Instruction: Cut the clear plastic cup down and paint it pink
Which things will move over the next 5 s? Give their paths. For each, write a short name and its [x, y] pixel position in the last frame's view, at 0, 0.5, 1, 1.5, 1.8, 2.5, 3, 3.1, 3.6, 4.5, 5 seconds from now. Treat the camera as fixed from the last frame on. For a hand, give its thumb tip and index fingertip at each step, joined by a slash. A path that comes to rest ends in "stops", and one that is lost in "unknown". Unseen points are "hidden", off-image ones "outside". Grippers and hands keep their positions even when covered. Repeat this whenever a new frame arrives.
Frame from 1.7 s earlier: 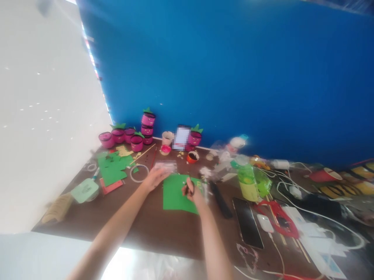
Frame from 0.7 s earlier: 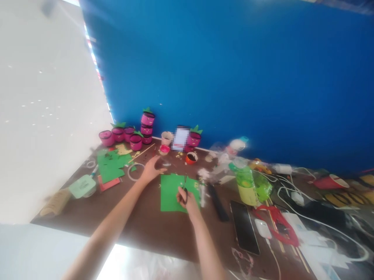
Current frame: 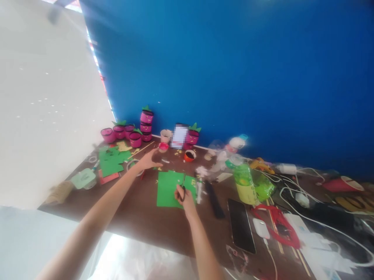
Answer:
black-handled scissors: [183, 189] [181, 189] [178, 189] [172, 190] [172, 189] [171, 188] [172, 190] [172, 190] [175, 188] [178, 183] [178, 179]
clear plastic cup piece: [160, 158] [162, 155] [158, 158] [159, 165] [159, 166] [158, 166] [158, 167] [159, 167] [160, 170] [166, 173] [167, 176]
left hand: [160, 166]/[159, 149] [166, 160]/[166, 146] [155, 153]/[153, 150] [155, 162]/[152, 159] [155, 162]/[152, 161] [154, 162]/[149, 166] [154, 163]/[149, 166] [155, 164]/[149, 166] [156, 167]/[151, 167] [159, 177]/[159, 171] [166, 173]/[167, 174]
right hand: [177, 184]/[176, 195] [176, 186]/[175, 196] [172, 187]/[174, 196] [166, 187]/[172, 196] [166, 186]/[169, 197] [164, 185]/[170, 199] [164, 187]/[174, 200] [165, 186]/[174, 200] [169, 184]/[172, 197] [170, 175]/[171, 176] [172, 173]/[171, 174]

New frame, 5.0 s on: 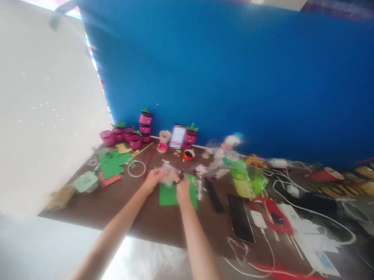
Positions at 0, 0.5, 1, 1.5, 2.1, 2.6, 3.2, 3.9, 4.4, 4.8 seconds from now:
black-handled scissors: [180, 177] [186, 176] [182, 181] [184, 181] [182, 183] [184, 185] [185, 189] [182, 189] stops
left hand: [168, 173]/[168, 174] [166, 174]/[166, 174] [165, 175]/[165, 169] [164, 177]/[166, 171] [165, 176]/[164, 172] [165, 175]/[164, 174] [166, 177]/[165, 178] stops
right hand: [174, 172]/[172, 173] [179, 174]/[181, 179] [179, 187]/[191, 189] [183, 191]/[195, 189] [178, 192]/[194, 192] [178, 191]/[193, 194] [178, 189]/[192, 201] [175, 188]/[187, 202] stops

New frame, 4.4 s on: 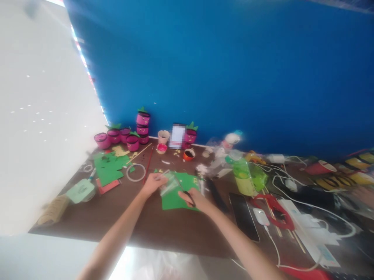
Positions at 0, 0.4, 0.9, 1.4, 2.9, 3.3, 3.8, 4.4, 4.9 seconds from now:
black-handled scissors: [185, 193] [184, 193] [187, 193] [185, 195] [185, 195] [193, 187] [192, 191] [182, 194] [174, 194]
clear plastic cup piece: [169, 184] [170, 185] [170, 185] [169, 185] [169, 184] [169, 183] [169, 177] stops
left hand: [168, 180]/[165, 181] [170, 182]/[166, 184] [170, 182]/[166, 184] [169, 182]/[165, 183] [169, 181]/[165, 182] [169, 182]/[167, 179] [166, 181]/[163, 168] [164, 178]/[158, 168] [163, 179]/[164, 174]
right hand: [178, 193]/[191, 207] [178, 192]/[190, 207] [181, 192]/[191, 209] [179, 195]/[191, 209] [179, 197]/[192, 205] [186, 187]/[193, 194] [186, 195]/[193, 196] [175, 190]/[179, 204] [168, 188]/[170, 206]

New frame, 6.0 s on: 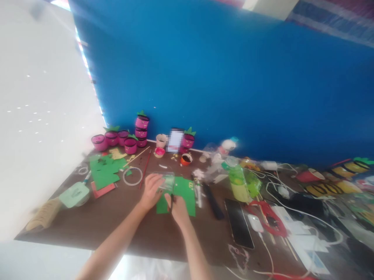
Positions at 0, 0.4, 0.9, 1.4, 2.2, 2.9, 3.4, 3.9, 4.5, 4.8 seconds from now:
black-handled scissors: [172, 197] [174, 197] [174, 197] [172, 197] [177, 198] [175, 198] [175, 198] [176, 198] [181, 200] [182, 200]
clear plastic cup piece: [167, 183] [167, 182] [168, 183] [168, 183] [167, 184] [166, 183] [166, 182] [166, 181] [164, 179] [162, 174]
left hand: [161, 186]/[164, 180] [162, 186]/[163, 179] [162, 186]/[164, 179] [165, 186]/[163, 177] [163, 189]/[167, 180] [164, 188]/[166, 179] [163, 187]/[165, 177] [164, 187]/[163, 175] [164, 186]/[160, 171] [162, 183]/[156, 169]
right hand: [165, 193]/[168, 209] [168, 193]/[171, 208] [168, 192]/[171, 207] [166, 193]/[170, 208] [172, 192]/[173, 210] [168, 196]/[175, 209] [170, 195]/[176, 209] [171, 196]/[178, 209] [175, 197]/[183, 210] unknown

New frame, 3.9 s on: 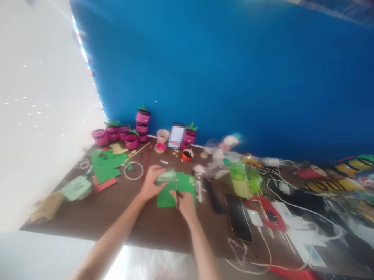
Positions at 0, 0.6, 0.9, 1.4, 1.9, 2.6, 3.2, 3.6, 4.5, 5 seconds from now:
black-handled scissors: [177, 193] [182, 194] [183, 194] [185, 194] [197, 195] [189, 179] [188, 176] stops
clear plastic cup piece: [167, 176] [165, 173] [163, 169] [164, 171] [162, 169] [166, 160] [162, 155] [163, 158] stops
left hand: [165, 181]/[164, 170] [165, 181]/[161, 166] [163, 178]/[157, 164] [165, 177]/[159, 168] [164, 172]/[154, 159] [172, 168]/[159, 144] [165, 161]/[160, 147] [165, 162]/[164, 150] stops

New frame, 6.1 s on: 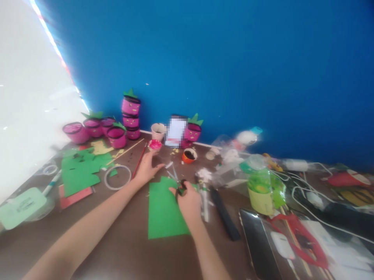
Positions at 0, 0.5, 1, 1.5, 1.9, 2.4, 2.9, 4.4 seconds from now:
black-handled scissors: [179, 184] [187, 183] [187, 185] [191, 186] [189, 186] [193, 187] [177, 191] [177, 193]
clear plastic cup piece: [157, 160] [157, 160] [157, 161] [173, 166] [176, 170] [171, 163] [163, 157] [169, 166]
left hand: [163, 164]/[158, 150] [163, 165]/[159, 152] [164, 162]/[160, 150] [167, 173]/[169, 164] [167, 177]/[172, 167] [166, 168]/[170, 162] [165, 168]/[163, 153] [164, 166]/[161, 158]
right hand: [171, 186]/[180, 185] [178, 182]/[183, 185] [179, 183]/[182, 185] [186, 180]/[184, 183] [180, 182]/[181, 181] [186, 182]/[181, 189] [169, 191]/[171, 204] [168, 192]/[178, 201]

